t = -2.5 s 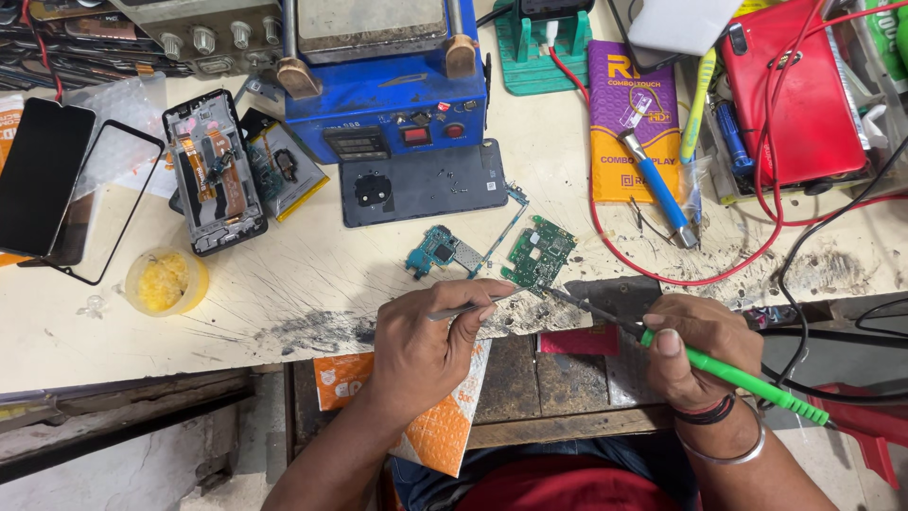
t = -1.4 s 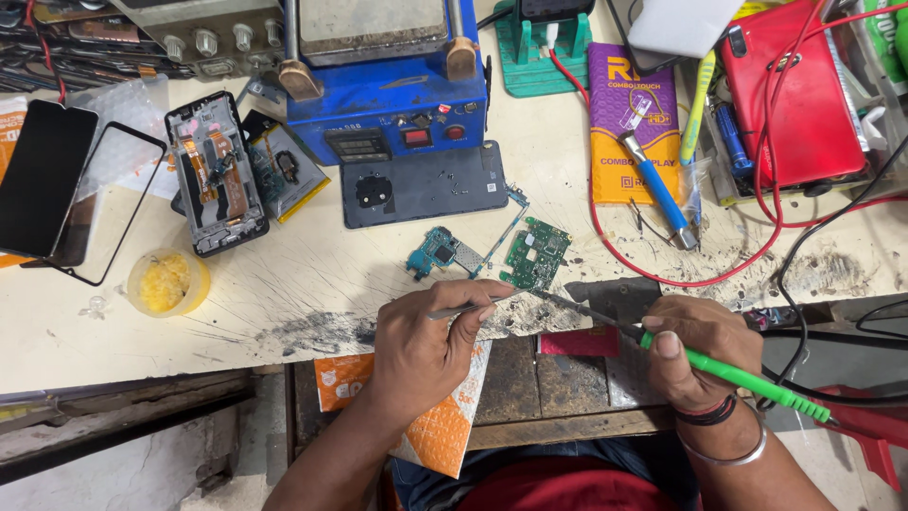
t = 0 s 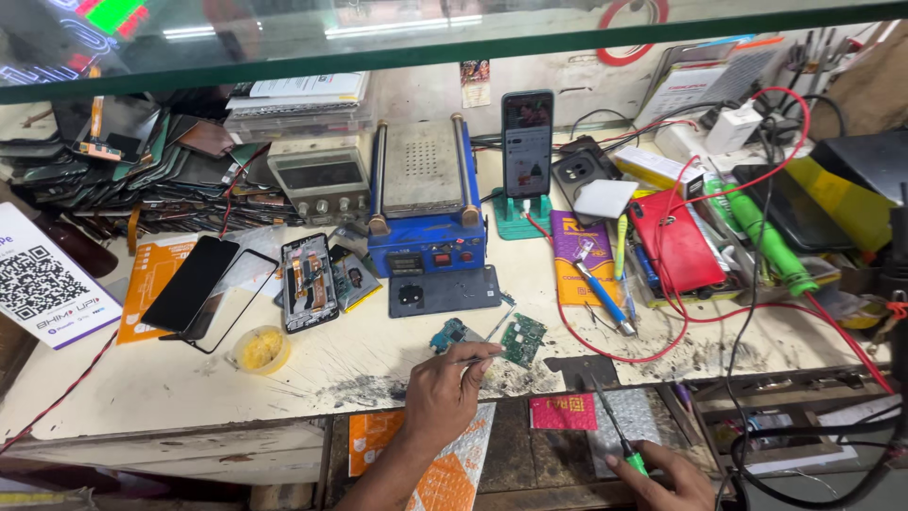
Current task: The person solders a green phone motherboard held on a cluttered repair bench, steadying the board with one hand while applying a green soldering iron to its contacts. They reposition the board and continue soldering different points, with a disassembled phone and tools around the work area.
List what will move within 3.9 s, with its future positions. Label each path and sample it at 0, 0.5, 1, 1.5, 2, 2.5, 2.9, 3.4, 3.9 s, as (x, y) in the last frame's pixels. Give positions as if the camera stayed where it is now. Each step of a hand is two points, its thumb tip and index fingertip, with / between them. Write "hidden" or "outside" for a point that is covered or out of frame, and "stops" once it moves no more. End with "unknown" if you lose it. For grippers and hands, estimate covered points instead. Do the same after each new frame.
green soldering iron: (631, 454) (635, 438) (642, 448) (664, 453) (653, 449) (652, 444) (659, 436) (653, 434) (653, 430)
left hand: (489, 359)/(483, 348) (479, 343)/(471, 338) (476, 348)/(463, 340) (474, 358)/(461, 350) (476, 365)/(465, 358) (482, 363)/(469, 356) (478, 365)/(467, 359) (476, 362)/(465, 355) (470, 359)/(461, 350)
right hand: (630, 466)/(607, 447) (629, 448)/(617, 433) (630, 448)/(627, 426) (654, 459)/(645, 445) (640, 450)/(636, 437) (641, 451)/(636, 436) (646, 443)/(645, 430) (641, 445)/(640, 428) (641, 440)/(642, 423)

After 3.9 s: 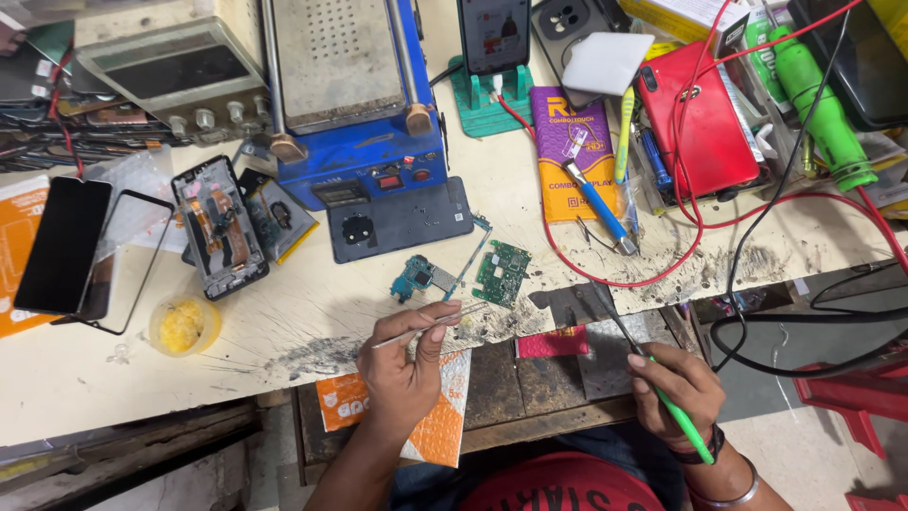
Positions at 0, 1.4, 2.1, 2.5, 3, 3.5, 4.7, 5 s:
green soldering iron: (650, 363) (629, 284) hidden hidden outside (672, 295) (649, 301) (646, 304)
metal tweezers: (428, 325) (461, 281) (471, 284) (460, 285) (455, 280) (450, 276) (465, 312) (461, 320)
left hand: (442, 323)/(430, 315) (479, 280)/(471, 268) (483, 285)/(477, 268) (476, 286)/(466, 274) (471, 282)/(462, 276) (467, 278)/(455, 271) (486, 305)/(474, 292) (487, 313)/(475, 298)
right hand: (636, 372)/(638, 357) (620, 273)/(620, 268) (789, 313)/(777, 306) outside/(898, 407) outside (665, 291)/(663, 268) (652, 281)/(643, 283) (651, 284)/(642, 288)

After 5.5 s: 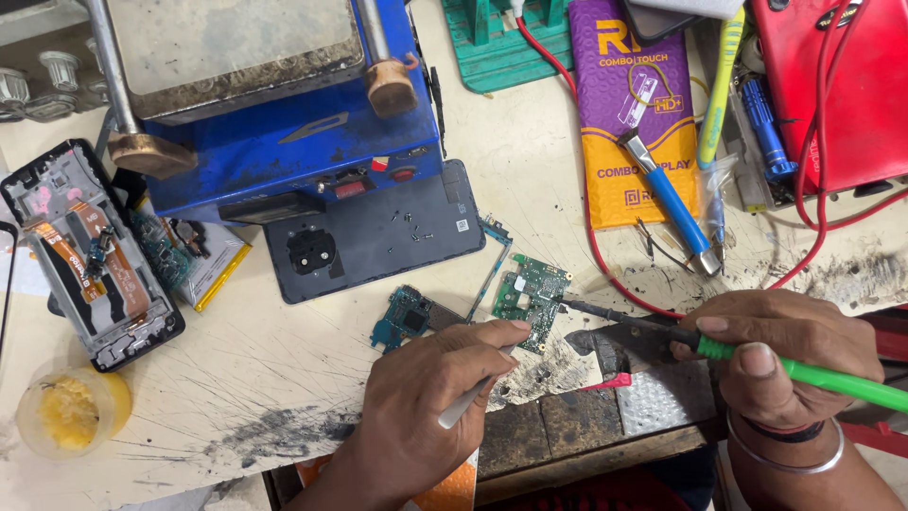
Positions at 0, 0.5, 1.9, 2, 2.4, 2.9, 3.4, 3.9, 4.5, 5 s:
green soldering iron: (738, 355) (736, 355) (727, 356) (726, 358) (725, 356) (725, 360) (726, 357) (723, 338) (728, 310) (728, 325)
metal tweezers: (472, 392) (474, 388) (467, 384) (466, 385) (466, 386) (464, 385) (463, 386) (483, 369) (486, 353) (483, 356)
left hand: (508, 365)/(494, 354) (505, 368)/(494, 353) (503, 360)/(489, 351) (503, 359)/(489, 353) (505, 361)/(487, 352) (504, 360)/(487, 351) (503, 358)/(486, 352) (502, 352)/(491, 343) (500, 341)/(488, 318) (504, 337)/(493, 324)
right hand: (759, 340)/(725, 320) (760, 340)/(725, 319) (746, 336)/(720, 323) (745, 340)/(719, 327) (743, 336)/(716, 325) (746, 340)/(717, 331) (745, 338)/(718, 326) (746, 328)/(721, 311) (747, 295)/(721, 283) (742, 307)/(718, 301)

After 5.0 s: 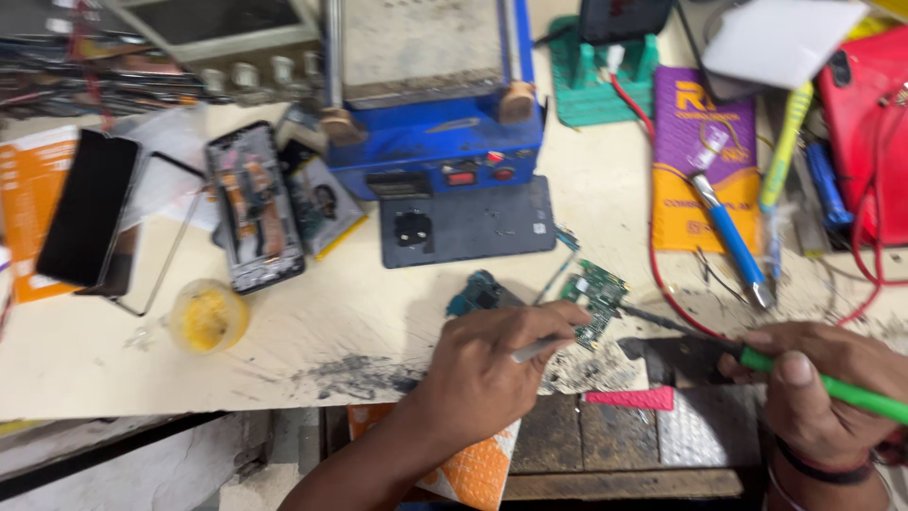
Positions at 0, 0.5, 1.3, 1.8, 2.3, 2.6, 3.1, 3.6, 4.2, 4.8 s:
green soldering iron: (780, 369) (778, 384) (776, 385) (775, 383) (772, 386) (770, 385) (769, 380) (766, 385) (765, 379) (755, 361)
left hand: (561, 336)/(557, 314) (555, 346)/(549, 334) (555, 351)/(549, 337) (557, 353)/(552, 335) (557, 350)/(549, 335) (559, 350)/(550, 335) (554, 351)/(552, 337) (554, 350)/(552, 335) (557, 351)/(552, 334) (556, 328)/(545, 309)
right hand: (796, 351)/(772, 346) (789, 364)/(765, 351) (785, 369)/(762, 355) (784, 367)/(761, 353) (777, 367)/(757, 354) (775, 367)/(754, 354) (773, 364)/(754, 354) (768, 363)/(752, 351) (764, 358)/(745, 346) (747, 337)/(736, 344)

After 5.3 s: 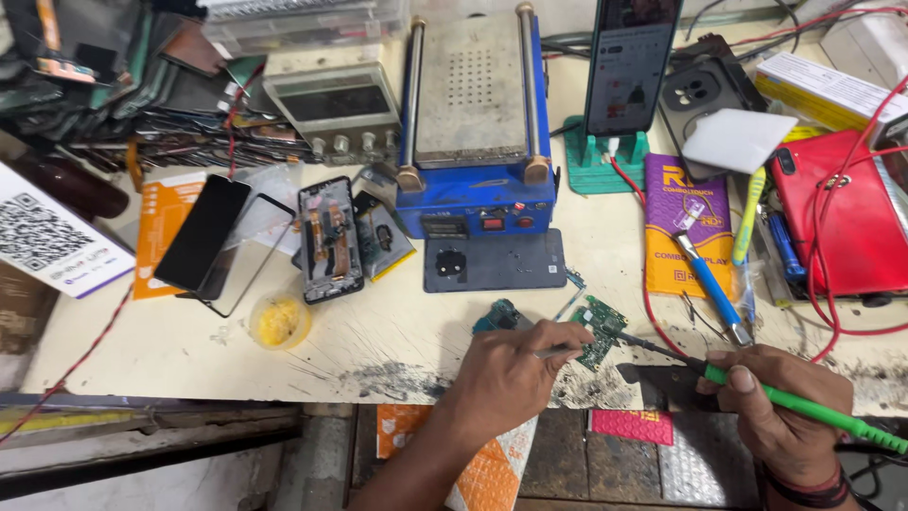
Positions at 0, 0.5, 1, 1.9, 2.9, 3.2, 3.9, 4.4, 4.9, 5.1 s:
green soldering iron: (741, 383) (751, 391) (752, 381) (754, 378) (737, 381) (738, 384) (741, 390) (745, 393) (765, 408) (766, 413)
metal tweezers: (553, 352) (554, 357) (551, 357) hidden (421, 351) (421, 351) (443, 387) (480, 332) (522, 330) (536, 341)
left hand: (567, 352)/(569, 327) (560, 356)/(570, 330) (568, 352)/(565, 332) (420, 374)/(443, 347) outside (544, 490)/(555, 481) (421, 382)/(431, 377) (486, 342)/(485, 318) (544, 346)/(539, 334) (561, 355)/(553, 341)
right hand: (740, 365)/(726, 370) (752, 370)/(734, 374) (749, 361)/(734, 363) (749, 355)/(733, 360) (731, 359)/(710, 354) (735, 360)/(715, 357) (738, 366)/(719, 365) (740, 369)/(723, 370) (757, 383)/(743, 387) (761, 388)/(744, 389)

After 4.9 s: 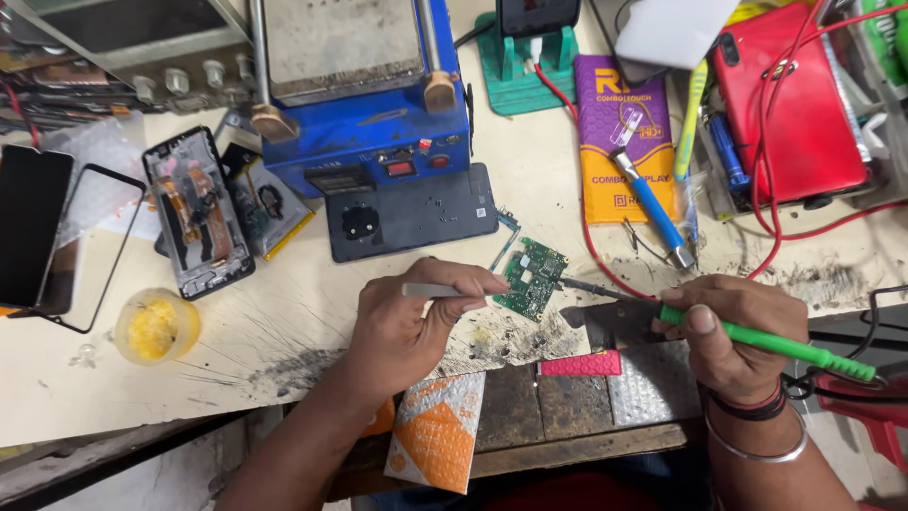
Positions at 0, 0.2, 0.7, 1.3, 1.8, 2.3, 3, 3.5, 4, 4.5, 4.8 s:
metal tweezers: (447, 291) (464, 303) (465, 301) (459, 309) stops
left hand: (479, 298)/(471, 286) (498, 305)/(488, 293) (495, 299)/(482, 291) (493, 307)/(478, 298) stops
right hand: (699, 300)/(684, 304) (703, 306)/(685, 306) (699, 307)/(683, 303) (701, 308)/(685, 306) (697, 309)/(682, 305) (696, 309)/(681, 305) (692, 311)/(677, 307) (687, 308)/(674, 305) stops

